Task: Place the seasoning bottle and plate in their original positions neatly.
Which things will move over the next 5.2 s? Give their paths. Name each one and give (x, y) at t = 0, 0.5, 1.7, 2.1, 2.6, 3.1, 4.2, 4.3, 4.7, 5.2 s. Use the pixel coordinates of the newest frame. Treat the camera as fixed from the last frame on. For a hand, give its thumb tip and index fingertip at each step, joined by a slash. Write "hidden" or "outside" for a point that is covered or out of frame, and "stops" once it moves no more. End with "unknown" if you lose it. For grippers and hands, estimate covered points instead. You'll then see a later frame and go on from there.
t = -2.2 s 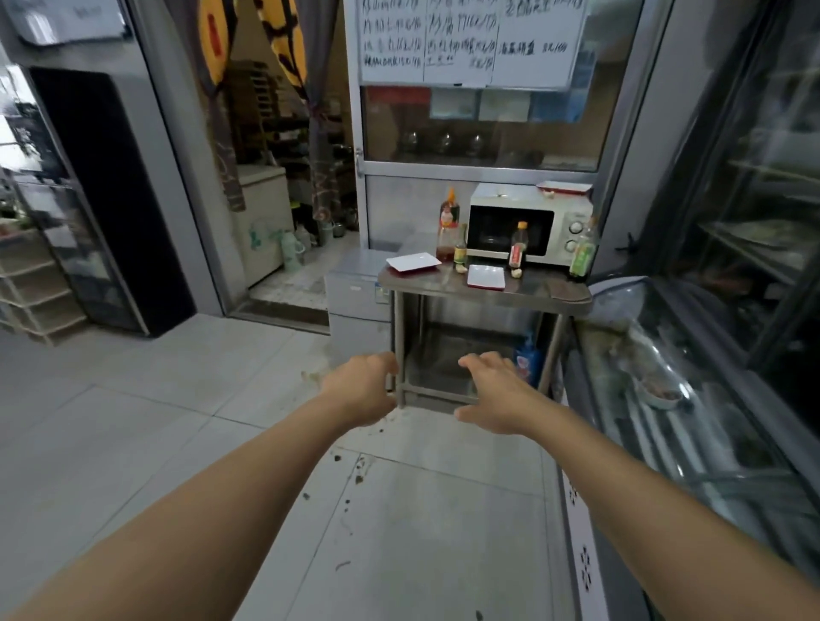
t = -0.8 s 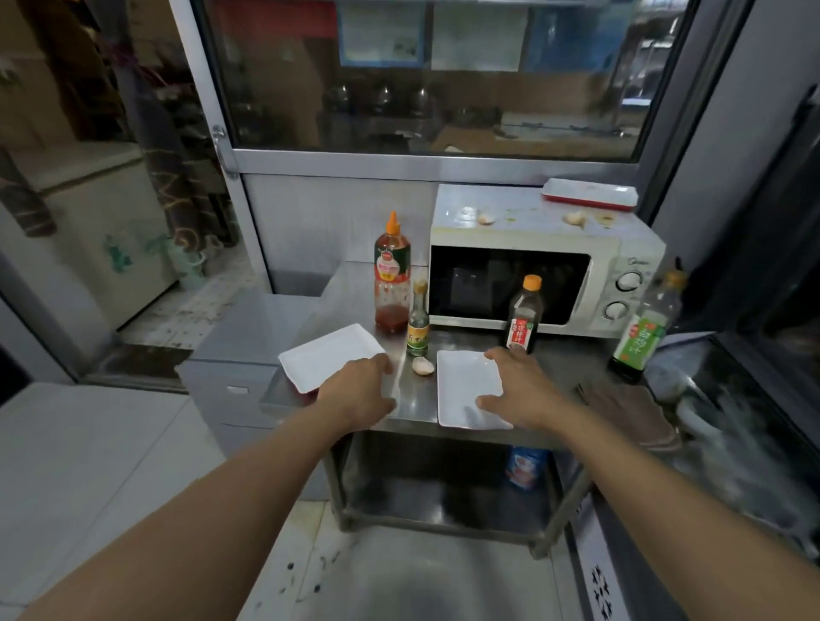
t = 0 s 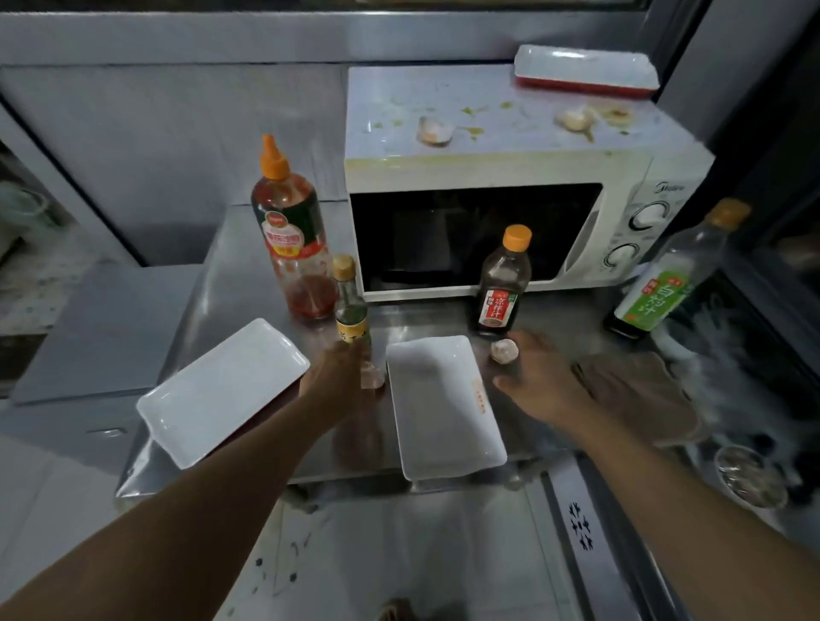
eggshell half: (372, 375) (374, 377) (395, 304) (407, 205) (451, 89) (430, 95) (448, 112) (448, 114) (449, 118) (473, 104)
eggshell half: (505, 350) (501, 351) (524, 309) (567, 218) (609, 95) (575, 107) (542, 95) (541, 96) (539, 96) (559, 85)
eggshell half: (436, 131) (436, 131) (436, 131) (436, 131) (436, 131) (436, 131) (444, 124) (445, 124) (446, 128) (469, 115)
eggshell half: (575, 119) (575, 119) (575, 119) (575, 119) (575, 119) (566, 110) (533, 95) (532, 97) (530, 96) (547, 86)
left hand: (375, 382)/(369, 352) (385, 388)/(375, 348) (397, 310)/(400, 290) (411, 224)/(411, 195) (449, 108)/(454, 84) (432, 108)/(437, 84) (461, 120)/(450, 115) (462, 124)/(450, 118) (458, 133)/(449, 121) (483, 127)/(476, 109)
right hand: (497, 367)/(505, 347) (493, 363)/(501, 329) (514, 323)/(518, 292) (550, 232)/(562, 193) (596, 108)/(604, 77) (566, 116)/(566, 104) (529, 98)/(531, 78) (528, 98)/(530, 78) (526, 100)/(529, 78) (544, 91)/(544, 67)

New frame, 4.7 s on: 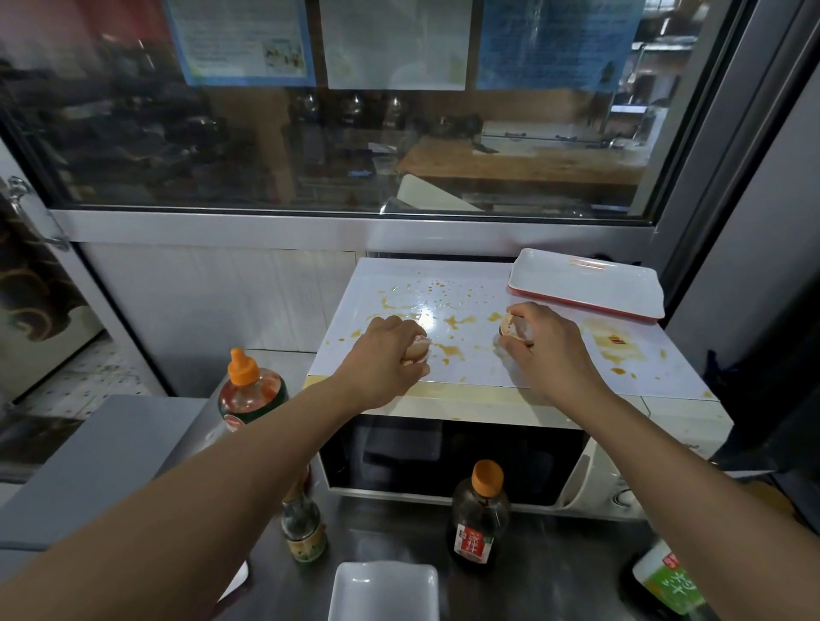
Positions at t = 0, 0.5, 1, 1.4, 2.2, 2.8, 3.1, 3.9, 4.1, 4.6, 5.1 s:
eggshell half: (419, 342) (434, 344) (454, 418) outside hidden hidden hidden hidden hidden hidden hidden
eggshell half: (518, 327) (530, 330) (580, 443) outside hidden hidden hidden hidden hidden hidden hidden
eggshell half: (416, 350) (431, 353) (445, 431) outside hidden hidden hidden hidden hidden hidden hidden
eggshell half: (507, 327) (517, 330) (561, 433) outside hidden hidden hidden hidden hidden hidden hidden
left hand: (426, 358)/(422, 342) (444, 367)/(440, 346) (465, 452)/(465, 415) outside unknown
right hand: (501, 333)/(508, 308) (510, 337)/(515, 310) (544, 441)/(569, 394) outside unknown

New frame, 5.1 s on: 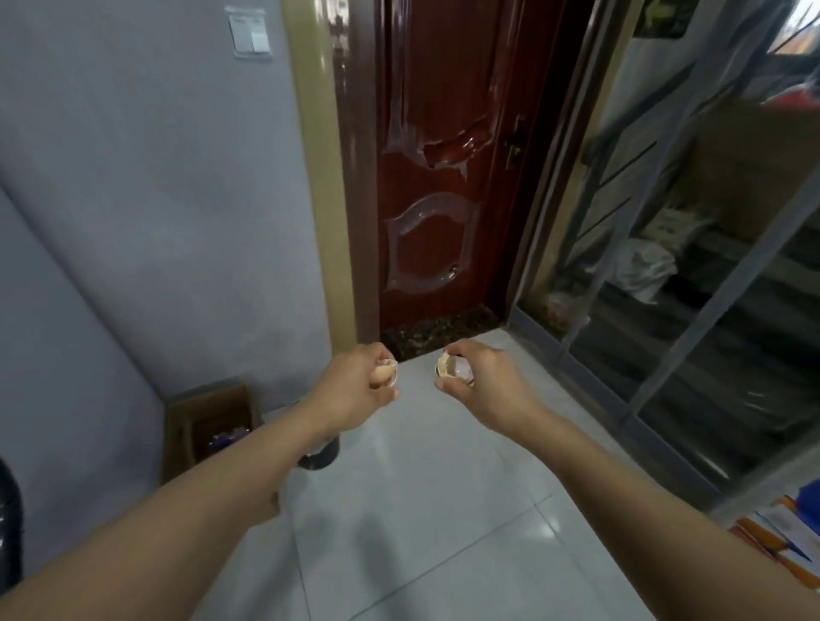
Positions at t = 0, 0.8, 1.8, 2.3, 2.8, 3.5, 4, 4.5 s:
eggshell half: (387, 368) (365, 292) (306, 303) (309, 365) (304, 417) hidden hidden hidden
eggshell half: (460, 369) (400, 271) (316, 285) (315, 344) (312, 401) hidden hidden hidden
eggshell half: (381, 375) (365, 298) (310, 306) (312, 366) (308, 419) hidden hidden hidden
eggshell half: (445, 366) (393, 274) (315, 290) (314, 348) (311, 406) hidden hidden hidden
left hand: (400, 386)/(396, 367) (376, 301)/(368, 293) (317, 300)/(301, 301) (319, 360)/(305, 365) (313, 413)/(300, 417) (315, 425)/(297, 427) (302, 382)/(283, 385) (285, 309)/(261, 310)
right hand: (431, 374)/(442, 350) (394, 279)/(386, 270) (319, 293)/(307, 290) (319, 351)/(309, 350) (316, 408)/(303, 408) (321, 419)/(301, 419) (317, 372)/(296, 374) (299, 298)/(269, 299)

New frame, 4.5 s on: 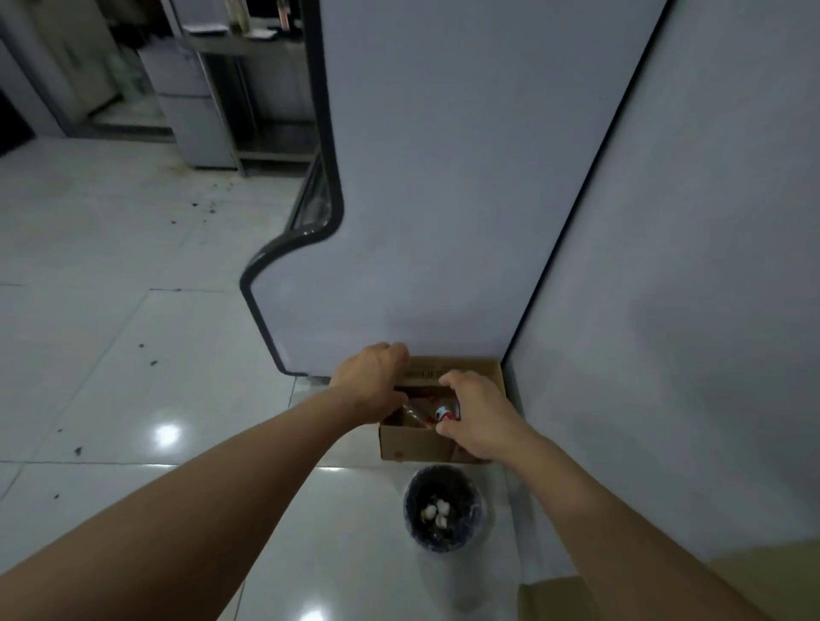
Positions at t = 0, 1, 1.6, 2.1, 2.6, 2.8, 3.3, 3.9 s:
left hand: (406, 391)/(405, 356) outside outside outside (12, 13)/outside outside outside outside
right hand: (432, 421)/(437, 373) outside outside outside (44, 23)/outside outside outside outside

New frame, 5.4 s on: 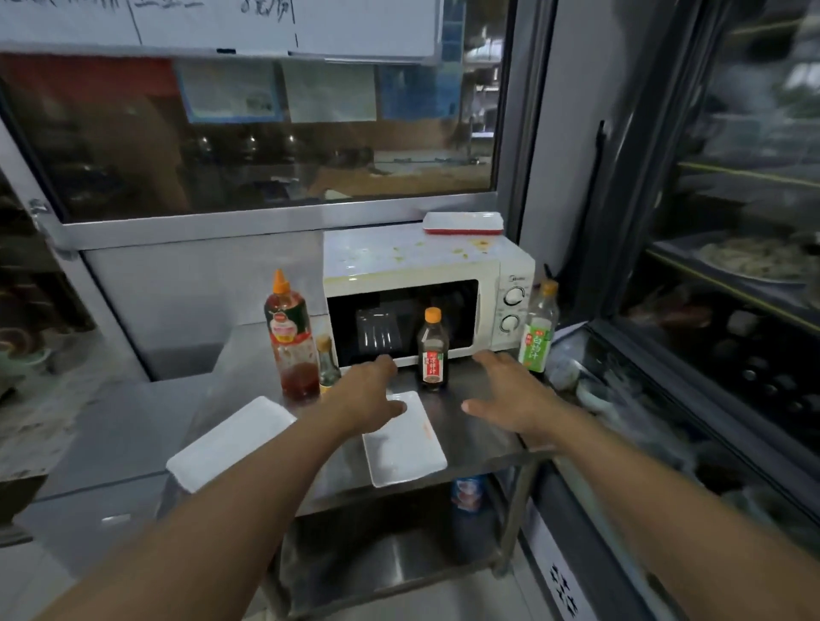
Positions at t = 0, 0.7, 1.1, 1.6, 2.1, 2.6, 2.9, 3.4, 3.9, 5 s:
red-label sauce bottle with orange cap: (433, 351) (433, 351) (435, 346) (432, 349) (431, 351) (432, 343) (397, 335) (248, 349) (57, 393) (113, 296)
green-label sauce bottle with gold cap: (538, 333) (538, 333) (538, 333) (535, 331) (527, 327) (507, 311) (467, 297) (343, 307) (185, 334) (181, 274)
left hand: (406, 401)/(392, 368) (442, 352)/(428, 326) (444, 354)/(420, 329) (445, 353)/(419, 335) (442, 358)/(422, 335) (444, 347)/(426, 324) (413, 337)/(390, 311) (268, 351)/(238, 318) (82, 394)/(46, 355) (122, 297)/(111, 274)
right hand: (458, 401)/(471, 348) (519, 346)/(536, 327) (537, 339)/(559, 319) (527, 335)/(544, 324) (518, 331)/(535, 319) (498, 314)/(515, 303) (459, 301)/(475, 287) (331, 310)/(356, 285) (164, 336)/(196, 305) (174, 277)/(193, 260)

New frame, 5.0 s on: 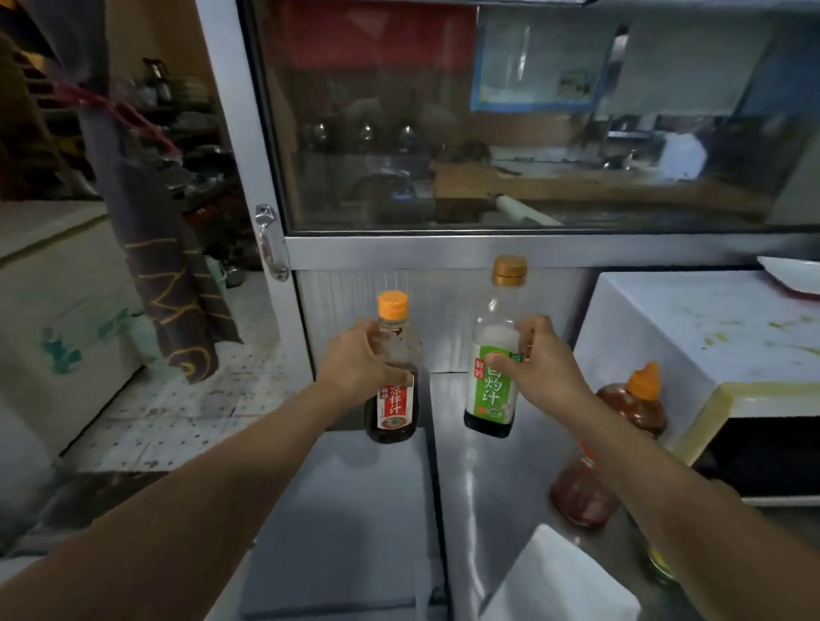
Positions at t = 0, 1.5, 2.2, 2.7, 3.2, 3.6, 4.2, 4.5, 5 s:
red-label sauce bottle with orange cap: (392, 370) (469, 338) (465, 342) (472, 340) (483, 345) (496, 344) (522, 344) (522, 345) (529, 340)
green-label sauce bottle with gold cap: (496, 350) (533, 339) (542, 341) (556, 341) (564, 334) stops
left hand: (413, 378)/(391, 335) (479, 353)/(473, 324) (475, 355)/(469, 328) (481, 356)/(477, 327) (491, 360)/(487, 331) (505, 357)/(499, 329) (532, 354)/(518, 330) (515, 373)/(501, 354) (521, 370)/(505, 351)
right hand: (485, 352)/(513, 327) (533, 350)/(543, 334) (505, 368)/(549, 378) (532, 377)/(565, 377) (537, 370)/(562, 374) (540, 370)/(567, 371) (535, 397)/(568, 386) (530, 399)/(566, 387) (526, 401)/(565, 387)

